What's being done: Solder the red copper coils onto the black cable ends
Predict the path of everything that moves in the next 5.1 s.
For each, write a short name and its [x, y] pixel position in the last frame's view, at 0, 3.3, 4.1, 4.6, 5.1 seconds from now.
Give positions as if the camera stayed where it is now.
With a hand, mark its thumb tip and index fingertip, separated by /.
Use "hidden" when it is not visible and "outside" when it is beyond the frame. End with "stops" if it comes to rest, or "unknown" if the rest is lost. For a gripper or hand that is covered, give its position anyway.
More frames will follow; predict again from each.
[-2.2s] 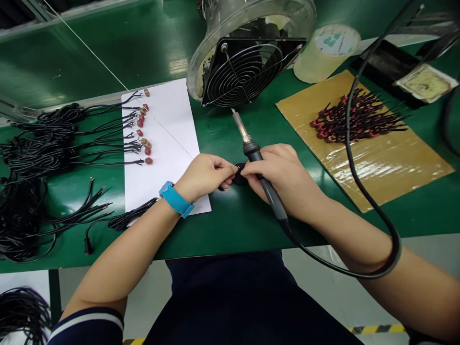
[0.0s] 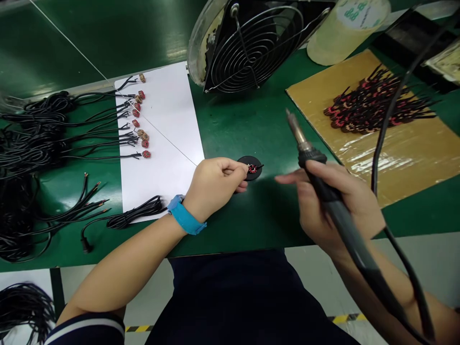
soldering iron: [331, 201] [347, 222] [296, 187] [291, 184] [288, 186]
thin solder wire: [169, 141] [171, 141] [175, 128] [174, 121] [171, 135]
left hand: [246, 169]/[248, 178] [250, 171]/[251, 181] [248, 172]/[253, 173] [250, 171]/[258, 171] [251, 169]/[251, 179]
right hand: [291, 188]/[301, 163] [295, 205]/[335, 185] [260, 175]/[271, 168] [261, 174]/[264, 168] [262, 174]/[262, 171]

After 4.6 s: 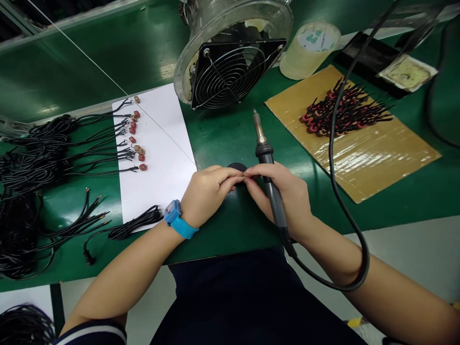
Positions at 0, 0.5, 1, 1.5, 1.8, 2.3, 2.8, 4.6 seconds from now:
soldering iron: [272, 187] [270, 189] [279, 183] [272, 192] [263, 184] [312, 229] [317, 235] [320, 228]
thin solder wire: [167, 137] [165, 149] stops
left hand: [238, 177]/[245, 177] [239, 175]/[240, 184] [239, 169]/[241, 179] [235, 171]/[236, 181] [235, 172]/[238, 183] [239, 174]/[241, 184] stops
right hand: [247, 179]/[248, 174] [248, 179]/[247, 177] [255, 176]/[251, 170] [253, 190]/[244, 183] [249, 182]/[237, 175] [280, 216]/[292, 192] [280, 226]/[288, 202] [281, 209]/[295, 197]

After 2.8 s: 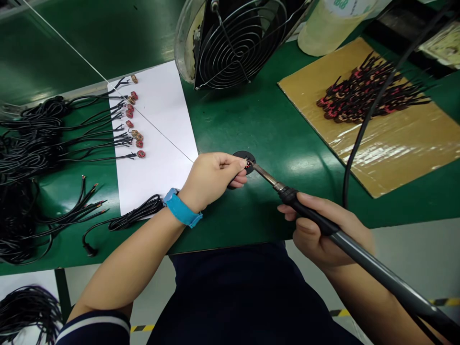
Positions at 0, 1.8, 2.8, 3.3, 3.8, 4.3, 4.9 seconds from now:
soldering iron: [332, 231] [335, 223] [278, 168] [267, 172] [323, 157] [329, 168] [322, 160]
bundled black cable: [135, 214] [136, 214] [131, 217] [128, 219] stops
red copper coil: [249, 165] [247, 163] [250, 164] [251, 168] [269, 164] [277, 168] [277, 168]
thin solder wire: [164, 135] [163, 135] [155, 128] stops
left hand: [245, 162]/[249, 172] [248, 162]/[248, 172] [243, 170]/[244, 166] [236, 170]/[236, 173] [243, 172]/[240, 175] [245, 174]/[244, 174] [247, 175]/[244, 176]
right hand: [287, 220]/[300, 194] [289, 202]/[309, 188] [254, 172]/[260, 161] [255, 172]/[252, 168] [269, 174]/[291, 150] [273, 185]/[279, 166] [266, 175]/[273, 161]

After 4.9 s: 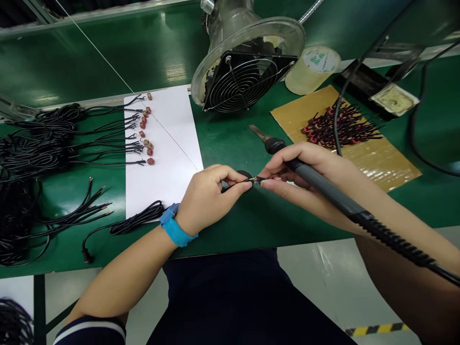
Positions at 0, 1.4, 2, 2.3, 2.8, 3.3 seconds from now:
soldering iron: [308, 174] [293, 177] [292, 176] [291, 178] [298, 173] [294, 171]
right hand: [265, 184]/[271, 173] [260, 185]/[258, 169] [260, 184]/[256, 169] [259, 185]/[256, 167] [258, 180]/[262, 161] [256, 178]/[263, 160]

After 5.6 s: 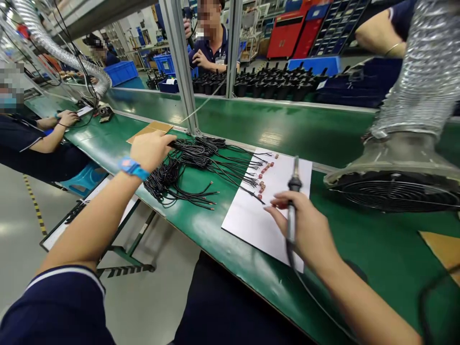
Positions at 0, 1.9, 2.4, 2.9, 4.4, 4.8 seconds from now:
soldering iron: [293, 209] hidden outside outside [422, 308] [427, 310]
bundled black cable: hidden [228, 231] [262, 230] [264, 228] [250, 227] [251, 227]
left hand: [171, 152]/[174, 141] [325, 276]/[333, 255] [365, 286]/[345, 287] [362, 283]/[340, 283] [349, 265]/[350, 267] [359, 266]/[356, 268]

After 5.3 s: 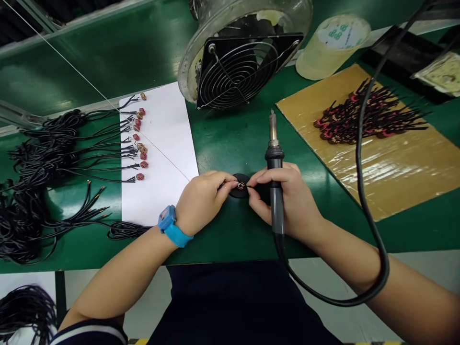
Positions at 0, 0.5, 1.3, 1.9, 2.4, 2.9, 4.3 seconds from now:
soldering iron: [276, 190] [283, 177] [286, 176] [268, 184] [274, 186] [296, 188] [295, 201]
left hand: [233, 184]/[236, 185] [232, 187]/[235, 186] [231, 187]/[234, 184] [226, 189]/[230, 182] [225, 192]/[229, 182] [226, 179]/[228, 184] [216, 182]/[215, 179]
right hand: [251, 188]/[256, 183] [254, 178]/[255, 167] [258, 183]/[256, 167] [243, 187]/[246, 178] [245, 187]/[252, 176] [254, 190]/[271, 176] [257, 192]/[267, 185]

